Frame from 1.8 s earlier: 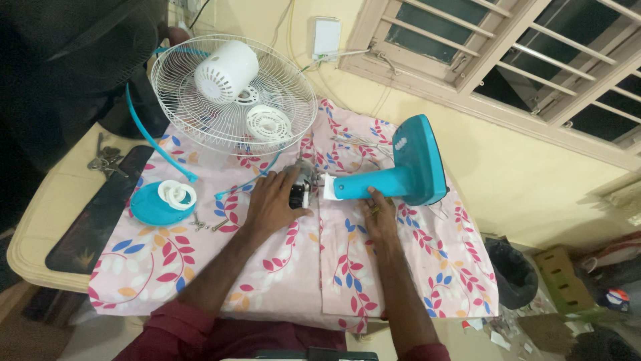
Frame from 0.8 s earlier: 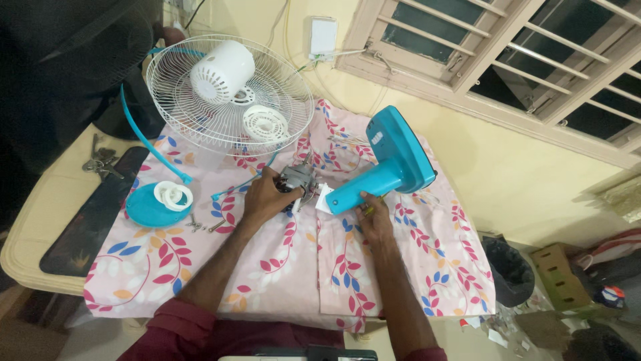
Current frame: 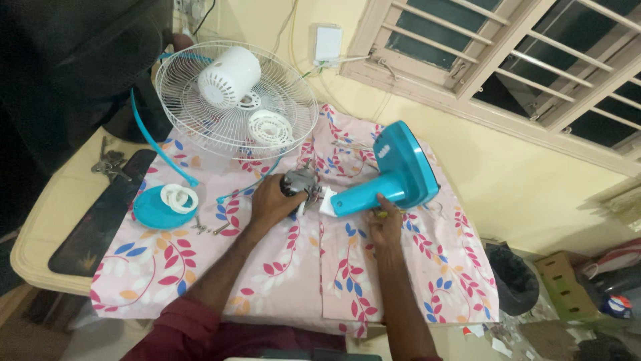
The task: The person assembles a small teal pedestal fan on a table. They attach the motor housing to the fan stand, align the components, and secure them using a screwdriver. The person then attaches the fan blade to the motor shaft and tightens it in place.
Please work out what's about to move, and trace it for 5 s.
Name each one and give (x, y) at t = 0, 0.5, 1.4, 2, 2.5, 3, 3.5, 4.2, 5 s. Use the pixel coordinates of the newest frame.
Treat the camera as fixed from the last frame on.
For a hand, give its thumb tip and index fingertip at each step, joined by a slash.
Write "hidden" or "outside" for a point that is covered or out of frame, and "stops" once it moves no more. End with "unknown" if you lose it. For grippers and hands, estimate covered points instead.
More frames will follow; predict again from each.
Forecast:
teal fan stand with base: (391, 182) (401, 203) (411, 192) (400, 174) (401, 173) (404, 173) (404, 169) (408, 165) (404, 170)
grey metal fan motor: (301, 187) (300, 190) (287, 175) (276, 173) (279, 175) (281, 175) stops
small yellow-handled screwdriver: (381, 214) (380, 228) hidden hidden hidden hidden hidden (395, 192) (391, 197)
left hand: (305, 195)/(287, 184) (305, 190)/(285, 189) (295, 190)/(273, 164) (282, 182)/(265, 161) (288, 185)/(269, 163) (291, 185)/(270, 165) (292, 188)/(275, 170) stops
right hand: (379, 196)/(382, 192) (392, 208)/(390, 204) (390, 187)/(382, 189) (381, 175)/(372, 172) (379, 179)/(375, 174) (380, 178)/(378, 174) (382, 177)/(382, 173) (383, 176)/(388, 170) (379, 175)/(383, 175)

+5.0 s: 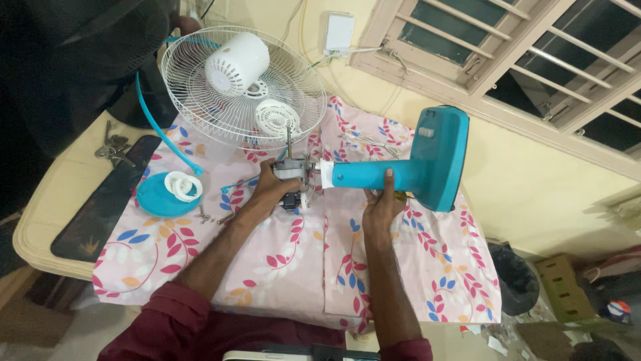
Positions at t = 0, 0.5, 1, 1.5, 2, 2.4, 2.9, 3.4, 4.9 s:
teal fan stand with base: (416, 169) (414, 161) (398, 174) (394, 174) (392, 170) (400, 178) (404, 180) (404, 181) (413, 188)
small yellow-handled screwdriver: (400, 196) (404, 188) (378, 194) (354, 199) (339, 181) hidden hidden hidden hidden
left hand: (301, 184)/(282, 163) (300, 187)/(283, 165) (292, 177)/(271, 157) (291, 178)/(268, 158) (293, 179)/(270, 157) (295, 180)/(275, 162) (301, 183)/(279, 165) (310, 184)/(279, 148) (313, 178)/(317, 160)
right hand: (389, 173)/(392, 173) (387, 169)/(396, 167) (374, 177)/(375, 174) (348, 198)/(342, 197) (327, 195)/(339, 183) (333, 189)/(341, 183) (330, 190)/(343, 186) (330, 196)/(343, 189) (336, 193)/(349, 180)

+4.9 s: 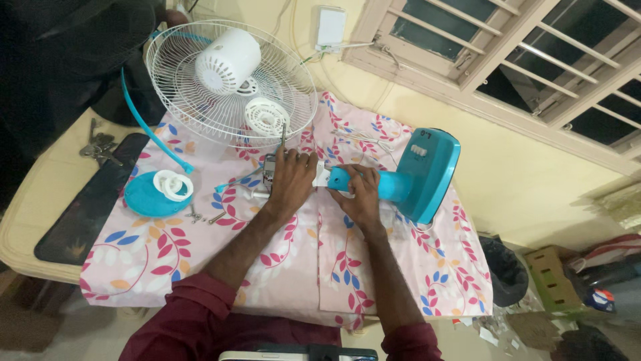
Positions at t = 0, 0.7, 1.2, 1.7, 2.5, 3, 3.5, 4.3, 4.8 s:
left hand: (306, 174)/(311, 156) (314, 185)/(311, 157) (311, 184)/(312, 157) (308, 177)/(313, 159) (309, 175)/(315, 160) (308, 173)/(311, 157) (322, 182)/(321, 171) (318, 195)/(325, 164) (316, 196)/(323, 171)
right hand: (330, 189)/(343, 176) (318, 188)/(334, 183) (324, 192)/(329, 171) (318, 193)/(331, 191) (326, 198)/(336, 183) (324, 189)/(334, 181) (331, 194)/(343, 170) (332, 199)/(341, 180) (329, 200)/(339, 179)

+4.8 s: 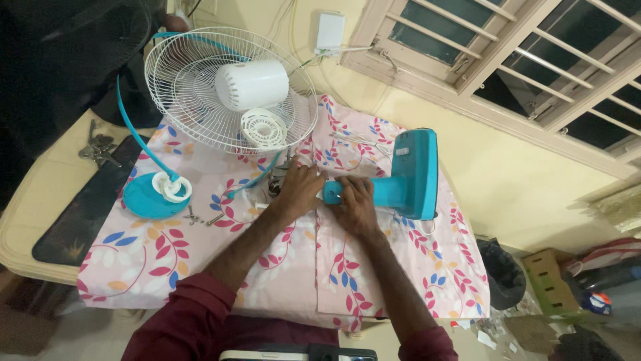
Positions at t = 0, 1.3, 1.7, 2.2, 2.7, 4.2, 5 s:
teal fan stand with base: (400, 186) (415, 173) (407, 178) (406, 180) (402, 178) (396, 173) (396, 173)
grey metal fan motor: (280, 183) (298, 175) (288, 178) (288, 177) (286, 180) (295, 175) (295, 175)
left hand: (316, 199)/(323, 174) (334, 193)/(338, 168) (323, 195)/(328, 174) (324, 197)/(331, 174) (323, 201)/(329, 174) (305, 209)/(308, 200) (348, 185)/(347, 169)
right hand: (329, 203)/(339, 183) (347, 204)/(358, 185) (334, 205)/(347, 190) (338, 203)/(349, 194) (330, 208)/(345, 197) (354, 197)/(361, 206) (357, 196)/(360, 190)

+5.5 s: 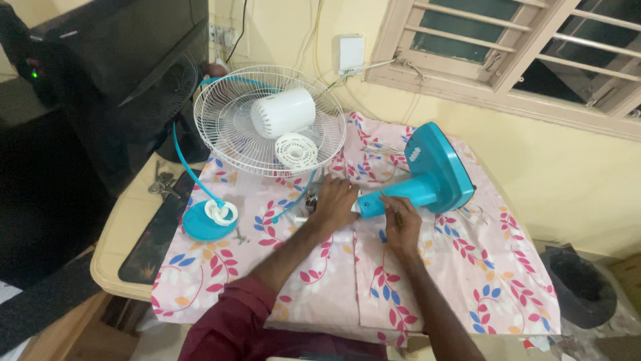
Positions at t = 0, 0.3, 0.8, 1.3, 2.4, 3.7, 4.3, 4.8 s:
small yellow-handled screwdriver: (393, 210) (385, 202) (383, 200) (384, 211) (362, 176) (266, 195) (231, 240) (239, 234)
right hand: (387, 204)/(383, 196) (372, 222)/(376, 197) (367, 215)/(372, 194) (376, 208)/(375, 200) (350, 172)/(353, 172) (269, 202)/(265, 198) (236, 243)/(234, 239) (239, 245)/(233, 237)

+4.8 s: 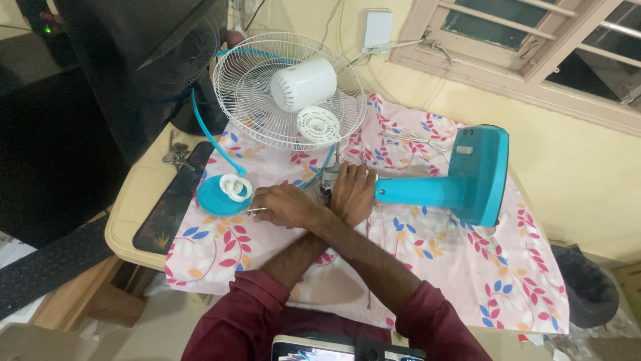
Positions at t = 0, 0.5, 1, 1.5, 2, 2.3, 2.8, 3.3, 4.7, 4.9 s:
teal fan stand with base: (456, 186) (456, 186) (456, 186) (456, 186) (456, 186) (458, 179) (455, 177) (465, 189) (469, 211) (463, 211)
small yellow-handled screwdriver: (258, 210) (261, 209) (262, 203) (338, 177) (399, 157) (387, 168) (385, 166) (391, 177) hidden (406, 185)
left hand: (374, 201)/(370, 176) (375, 203)/(372, 174) (375, 203)/(371, 174) (375, 186)/(371, 161) (378, 201)/(375, 174) (379, 205)/(373, 178) (382, 208)/(371, 182) (382, 198)/(375, 182) (371, 185)/(362, 186) (368, 187)/(360, 187)
right hand: (258, 221)/(252, 213) (264, 215)/(261, 208) (263, 213)/(252, 203) (307, 170)/(296, 164) (394, 171)/(393, 168) (383, 171)/(386, 168) (388, 168)/(389, 163) (397, 175)/(399, 173) (410, 176)/(409, 174) (396, 178)/(397, 170)

